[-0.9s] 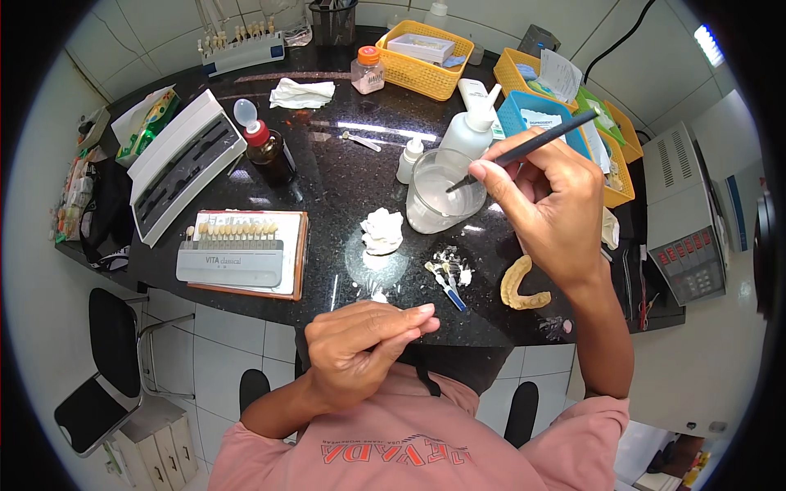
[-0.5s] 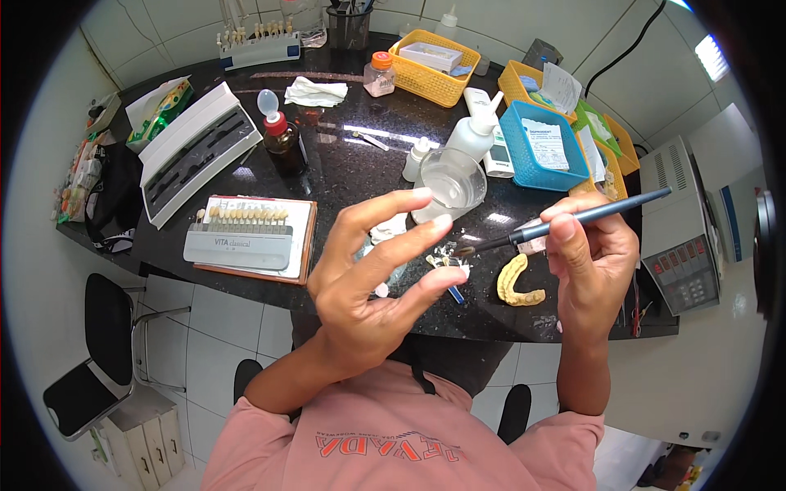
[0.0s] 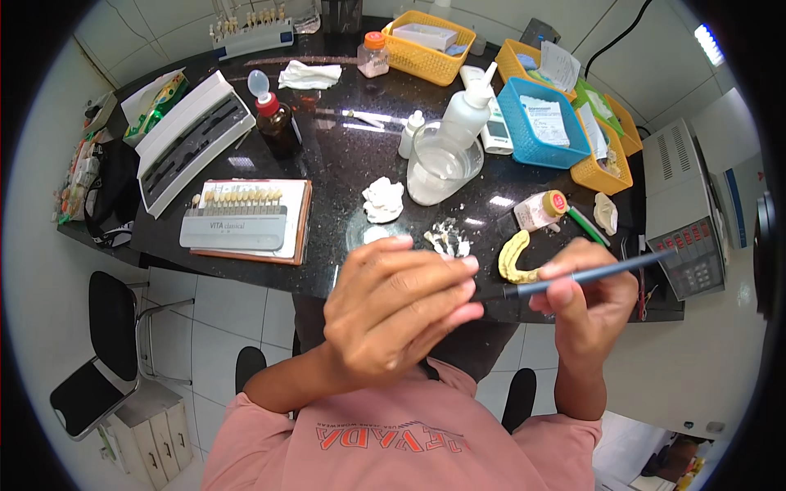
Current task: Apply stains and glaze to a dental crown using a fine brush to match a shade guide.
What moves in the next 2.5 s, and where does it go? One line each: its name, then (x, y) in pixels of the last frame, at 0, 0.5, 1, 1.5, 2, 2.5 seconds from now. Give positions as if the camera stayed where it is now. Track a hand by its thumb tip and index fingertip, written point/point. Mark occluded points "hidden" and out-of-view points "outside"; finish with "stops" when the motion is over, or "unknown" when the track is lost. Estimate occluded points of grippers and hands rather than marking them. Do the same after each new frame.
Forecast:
fine brush with dark blue handle: (570, 280) (578, 351) (590, 378) (572, 391) (570, 391) (573, 361)
left hand: (470, 305)/(465, 283) (494, 355)/(496, 323) (533, 384)/(533, 372) (519, 396)/(526, 369) (512, 390)/(517, 378) (353, 337)/(322, 305)
right hand: (544, 283)/(545, 268) (580, 353)/(575, 339) (588, 381)/(584, 367) (574, 397)/(573, 388) (567, 397)/(568, 388) (569, 359)/(564, 354)

